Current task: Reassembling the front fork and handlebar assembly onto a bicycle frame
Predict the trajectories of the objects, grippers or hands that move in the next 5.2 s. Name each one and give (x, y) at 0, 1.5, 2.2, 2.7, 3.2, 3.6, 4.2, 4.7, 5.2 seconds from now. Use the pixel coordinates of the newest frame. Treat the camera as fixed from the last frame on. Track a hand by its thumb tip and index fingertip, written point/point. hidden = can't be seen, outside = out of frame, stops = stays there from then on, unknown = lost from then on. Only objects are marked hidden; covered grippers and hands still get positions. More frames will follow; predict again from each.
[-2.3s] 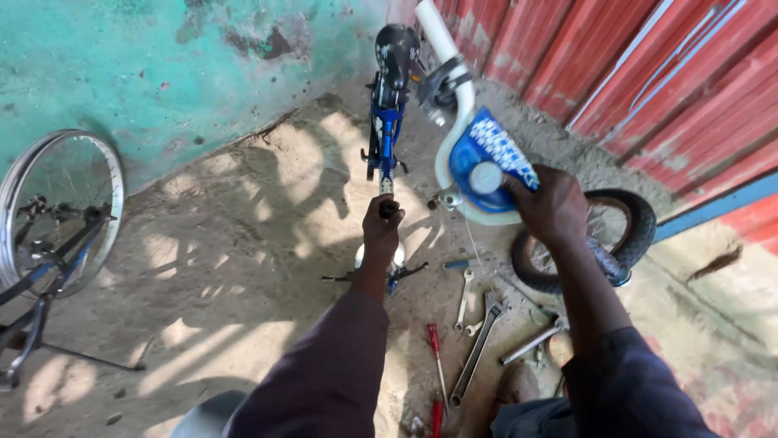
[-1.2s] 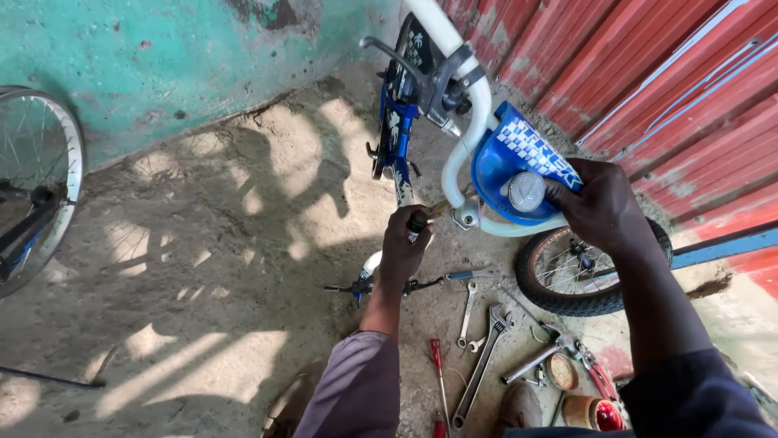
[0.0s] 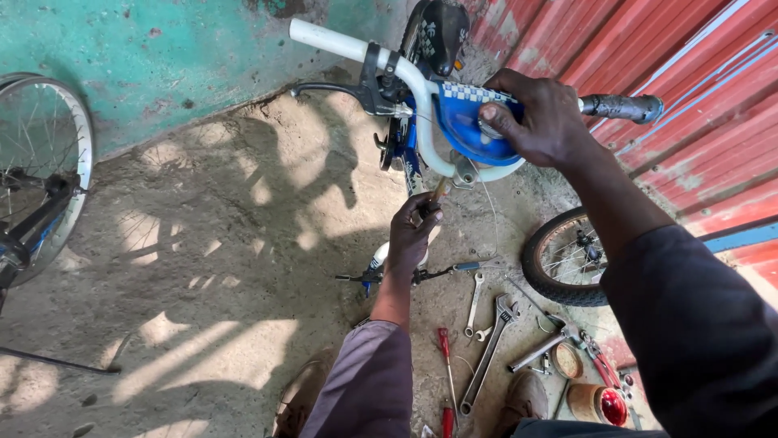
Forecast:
white handlebar with blue pad: (477, 128) (471, 169) (475, 169) (463, 175) (459, 187) (467, 184) (467, 187) (459, 186) (458, 185)
small blue bicycle frame with white fork: (407, 144) (440, 107) (451, 107) (451, 122) stops
left hand: (441, 216)/(435, 195) (428, 242)/(410, 239) (427, 246)/(412, 240) (402, 266)/(378, 245) (403, 260)/(395, 239) (421, 256)/(424, 219) (451, 224)/(465, 179) (433, 211)/(449, 158) (440, 199)/(447, 157)
right hand: (486, 111)/(491, 99) (541, 148)/(498, 164) (537, 143)/(499, 167) (515, 160)/(500, 190) (535, 210)/(535, 206) (508, 229)/(524, 167) (498, 233)/(504, 199) (487, 221)/(499, 173) (496, 214)/(500, 167)

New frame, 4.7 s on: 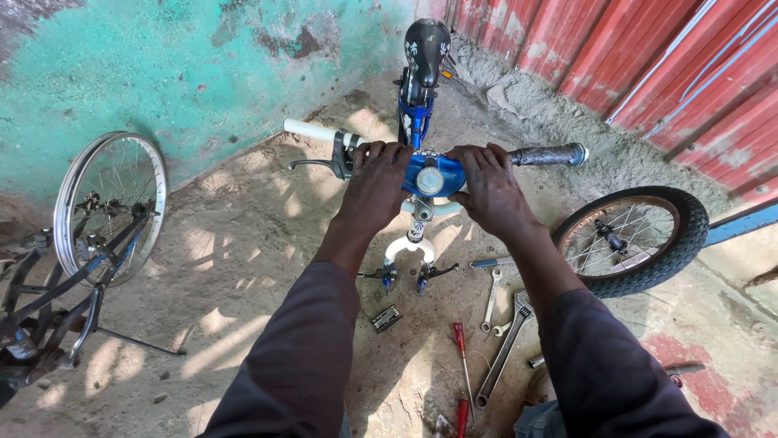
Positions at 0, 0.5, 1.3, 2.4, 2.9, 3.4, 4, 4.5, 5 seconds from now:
left hand: (405, 195)/(412, 149) (408, 184)/(410, 149) (396, 183)/(406, 146) (351, 173)/(354, 137) (352, 168)/(357, 138) (386, 260)/(384, 247) (414, 256)/(404, 234) (424, 251)/(408, 236) (414, 252)/(408, 238)
right hand: (447, 200)/(450, 158) (452, 193)/(450, 152) (472, 188)/(475, 153) (526, 178)/(544, 148) (523, 178)/(545, 146) (436, 273)/(445, 259) (413, 255)/(417, 246) (418, 253)/(424, 253) (418, 253)/(423, 253)

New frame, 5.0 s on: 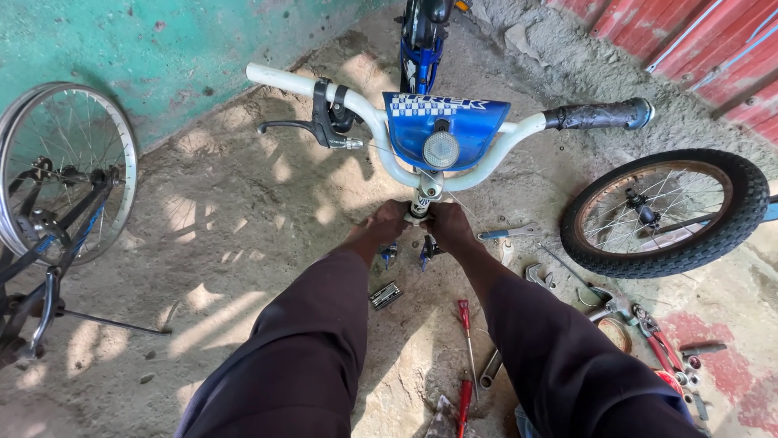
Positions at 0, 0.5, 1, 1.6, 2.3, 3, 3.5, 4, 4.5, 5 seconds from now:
white handlebar with blue pad: (442, 133) (442, 133) (442, 133) (442, 133) (446, 144) (445, 148) (445, 145) (451, 147) (450, 151) (442, 175)
left hand: (415, 220)/(408, 205) (417, 227)/(414, 210) (407, 223)/(404, 198) (377, 195)/(362, 174) (394, 165)/(390, 154) (397, 164)/(390, 160) (393, 164)/(387, 158) (395, 164)/(387, 157) (398, 184)/(388, 175) (424, 279)/(418, 262)
right hand: (419, 222)/(425, 224) (418, 222)/(425, 223) (424, 229)/(426, 213) (476, 204)/(476, 206) (476, 180)/(485, 184) (472, 175)/(482, 179) (468, 174)/(480, 178) (468, 171)/(478, 177) (468, 173)/(478, 177) (509, 266)/(506, 264)

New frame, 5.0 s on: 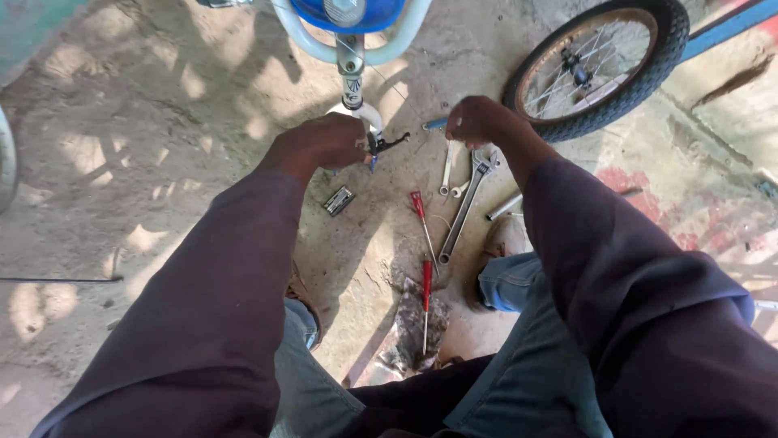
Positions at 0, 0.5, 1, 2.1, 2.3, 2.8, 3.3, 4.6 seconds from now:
white handlebar with blue pad: (346, 10) (346, 10) (346, 10) (346, 10) (346, 10) (346, 10) (346, 10) outside
small blue bicycle frame with white fork: (351, 79) (351, 79) (351, 79) (351, 79) (351, 79) (351, 79) (351, 79) outside
folding hex key multi-tool: (338, 201) (338, 201) hidden (450, 40) (442, 54) (441, 68) outside outside
left hand: (366, 157)/(359, 143) (383, 223)/(383, 214) (351, 142)/(345, 133) (342, 117)/(323, 114) (343, 119)/(321, 111) (339, 99)/(317, 102) (306, 59)/(297, 57) outside
right hand: (454, 136)/(452, 136) (446, 212)/(445, 213) (393, 168)/(396, 164) (433, 68)/(447, 41) (429, 77)/(437, 46) (432, 89)/(425, 71) outside outside

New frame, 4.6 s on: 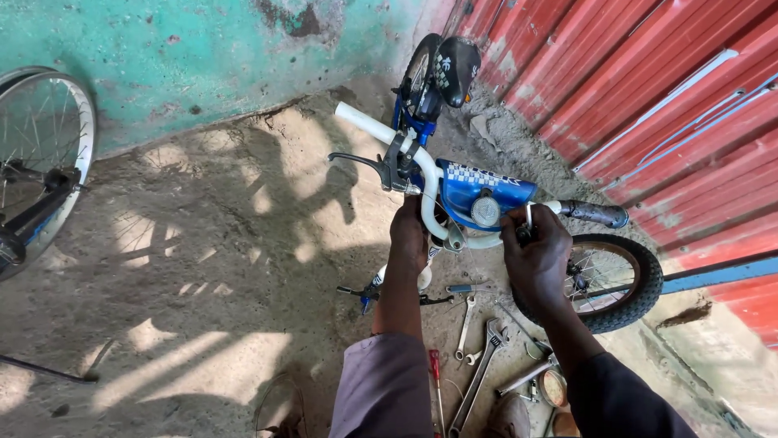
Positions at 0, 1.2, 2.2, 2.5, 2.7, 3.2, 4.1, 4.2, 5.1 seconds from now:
white handlebar with blue pad: (483, 201) (495, 197) (489, 220) (483, 213) (484, 216) (484, 221) (496, 216) (505, 216) (488, 204)
small blue bicycle frame with white fork: (417, 136) (427, 134) (438, 153) (439, 148) (446, 150) (466, 158) (539, 217) (548, 225) (547, 221)
folding hex key multi-tool: (526, 226) (557, 218) (547, 252) (541, 245) (542, 249) (544, 258) (544, 251) (547, 250) (530, 245)
left hand: (418, 196)/(432, 196) (445, 222)/(443, 208) (429, 241)/(423, 229) (429, 238)/(422, 223) (427, 238)/(422, 226) (424, 241)/(420, 232) (431, 239)/(430, 232) (435, 238)/(441, 232) (429, 220)/(430, 222)
right hand: (506, 219)/(509, 220) (525, 218)/(530, 209) (517, 241)/(528, 230) (514, 243)/(526, 230) (515, 242)/(528, 230) (515, 251)/(529, 238) (516, 247)/(532, 236) (518, 247)/(532, 238) (519, 257)/(532, 246)

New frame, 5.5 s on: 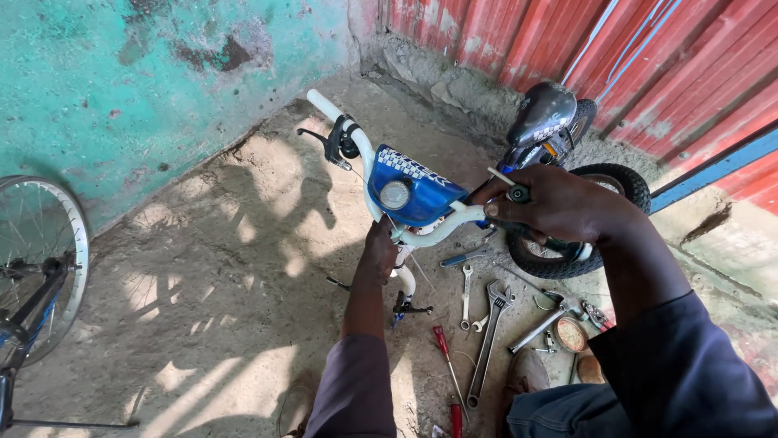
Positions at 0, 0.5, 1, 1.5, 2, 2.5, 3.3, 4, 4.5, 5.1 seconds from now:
white handlebar with blue pad: (410, 190) (410, 194) (426, 194) (432, 187) (435, 186) (444, 189) (422, 194) (440, 195) stops
small blue bicycle frame with white fork: (504, 174) (535, 183) (543, 198) (550, 201) (523, 226) stops
folding hex key multi-tool: (514, 190) (534, 210) (502, 208) (494, 194) (485, 181) (478, 168) (491, 182) (492, 164) (509, 148) (534, 178)
left hand: (395, 216)/(401, 214) (390, 220)/(398, 218) (407, 215)/(410, 228) (411, 231)/(410, 245) (420, 237)/(424, 218) (439, 203)/(468, 169) (415, 204)/(417, 185) (440, 205)/(433, 189) (391, 227)/(374, 172) (420, 214)/(392, 182)
right hand: (494, 215)/(489, 214) (508, 233)/(487, 232) (495, 219)/(501, 196) (483, 224)/(469, 209) (480, 203)/(478, 188) (465, 182)/(470, 159) (475, 190)/(479, 180) (496, 161)/(507, 157) (518, 140)/(505, 136) (550, 171)/(535, 160)

